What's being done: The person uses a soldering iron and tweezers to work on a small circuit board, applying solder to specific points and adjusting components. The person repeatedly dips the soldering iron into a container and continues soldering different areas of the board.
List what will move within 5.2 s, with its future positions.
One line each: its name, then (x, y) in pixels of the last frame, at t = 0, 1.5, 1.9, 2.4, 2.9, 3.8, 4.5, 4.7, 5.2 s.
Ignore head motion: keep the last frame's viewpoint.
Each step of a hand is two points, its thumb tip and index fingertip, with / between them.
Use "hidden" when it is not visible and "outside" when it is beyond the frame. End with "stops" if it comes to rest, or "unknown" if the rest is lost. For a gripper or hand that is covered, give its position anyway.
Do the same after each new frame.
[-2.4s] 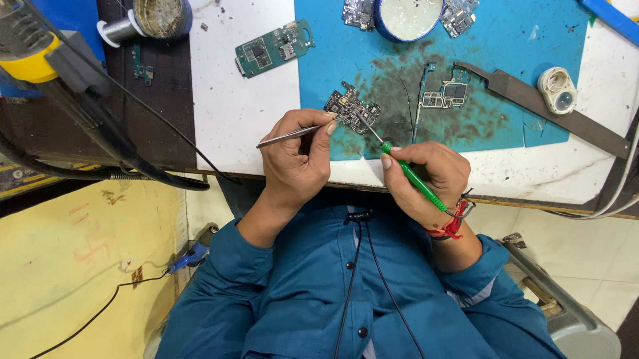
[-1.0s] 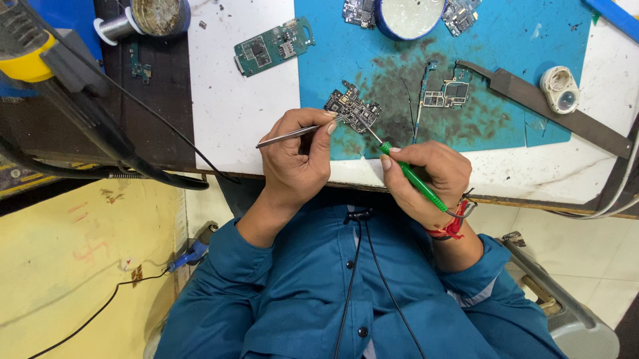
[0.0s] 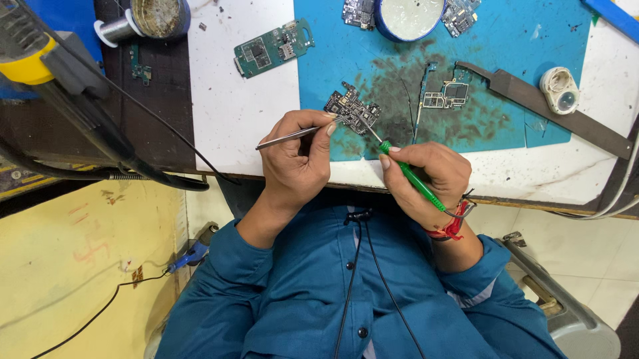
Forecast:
green soldering iron: (401, 165) (404, 165) (404, 166) (404, 166) (403, 165) (410, 162) (383, 134) stops
metal tweezers: (298, 134) (297, 133) (296, 133) (297, 133) (297, 134) (298, 134) (286, 127) (285, 126) (270, 138)
small black circuit board: (351, 109) (351, 109) (351, 109) (351, 109) (351, 109) (351, 109) (345, 121) (349, 117) (348, 114)
left hand: (331, 123)/(327, 118) (331, 123)/(327, 118) (331, 122)/(327, 117) (330, 122)/(326, 117) (331, 123)/(327, 118) (330, 123)/(326, 118) (314, 122)/(310, 113) (318, 121)/(312, 109) (302, 123)/(290, 111)
right hand: (387, 157)/(394, 151) (389, 155)/(397, 151) (390, 154)/(397, 152) (390, 156)/(398, 154) (388, 156)/(396, 151) (398, 155)/(404, 147) (355, 157)/(373, 116) (353, 150)/(366, 116) (349, 146)/(366, 116)

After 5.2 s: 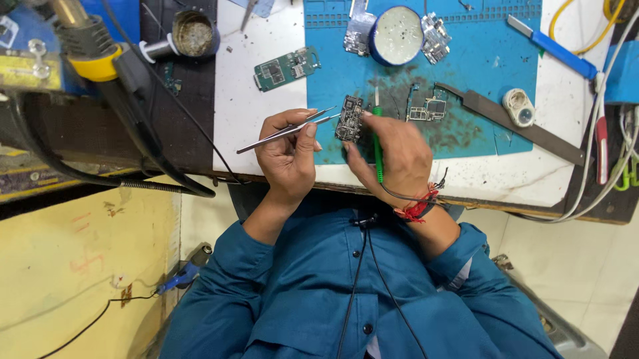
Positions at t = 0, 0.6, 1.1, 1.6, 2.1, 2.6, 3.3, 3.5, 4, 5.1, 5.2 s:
green soldering iron: (377, 132) (367, 116) (378, 118) (397, 168) (398, 164) (399, 164) (399, 163) stops
metal tweezers: (288, 132) (288, 131) (288, 132) (303, 135) (306, 136) (306, 136) (306, 136) (306, 137) (295, 111) (336, 59) (338, 59)
left hand: (314, 119)/(305, 109) (313, 117)/(303, 109) (315, 126)/(306, 115) (328, 128)/(325, 124) (334, 127)/(330, 123) (334, 128)/(330, 124) (334, 128)/(330, 124) (335, 129)/(330, 124) (324, 108)/(322, 95) (360, 59)/(365, 50) (362, 58)/(365, 49)
right hand: (351, 145)/(366, 115) (345, 143)/(359, 101) (354, 139)/(371, 104) (386, 162)/(393, 157) (387, 157)/(395, 154) (386, 157)/(394, 155) (388, 156)/(396, 154) (392, 155)/(399, 152) stops

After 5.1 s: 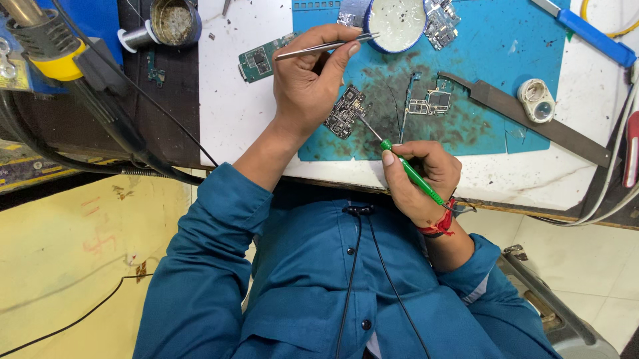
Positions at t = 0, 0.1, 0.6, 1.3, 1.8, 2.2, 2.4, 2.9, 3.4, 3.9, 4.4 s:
metal tweezers: (326, 47) (327, 47) (328, 47) (331, 47) (331, 46) (313, 49) (287, 89) (288, 129) (296, 130) stops
left hand: (353, 46)/(357, 36) (355, 45)/(358, 35) (356, 47)/(361, 38) (359, 45)/(362, 38) (358, 46)/(361, 40) (342, 50)/(345, 39) (316, 87)/(314, 80) (318, 121)/(316, 118) (328, 123)/(326, 118) stops
right hand: (391, 153)/(399, 149) (391, 153)/(399, 149) (389, 154)/(397, 150) (387, 153)/(395, 149) (384, 155)/(393, 149) (388, 153)/(396, 149) (389, 154)/(397, 151) (384, 154)/(394, 151) (381, 155)/(389, 154) stops

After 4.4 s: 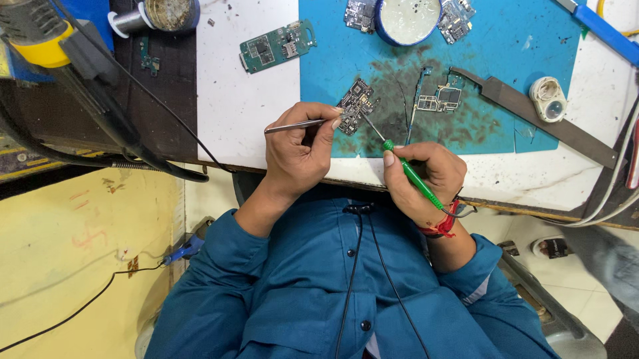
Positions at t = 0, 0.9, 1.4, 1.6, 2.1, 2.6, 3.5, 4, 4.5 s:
green soldering iron: (403, 163) (404, 163) (403, 164) (409, 161) (365, 111) (388, 125) (401, 133) (407, 161) (401, 162)
metal tweezers: (304, 125) (303, 125) (302, 125) (300, 123) (271, 121) (270, 123) (291, 122) (297, 123) (299, 119)
left hand: (336, 117)/(334, 112) (336, 117)/(334, 113) (335, 118)/(335, 115) (332, 117)/(331, 114) (295, 113)/(287, 108) (293, 115)/(287, 110) (321, 115)/(318, 110) (327, 117)/(323, 118) (328, 114)/(325, 116)
right hand: (391, 152)/(400, 150) (391, 153)/(400, 152) (392, 154)/(400, 153) (399, 150)/(406, 144) (366, 134)/(351, 94) (358, 136)/(371, 108) (385, 142)/(392, 108) (394, 152)/(403, 146) (387, 153)/(396, 151)

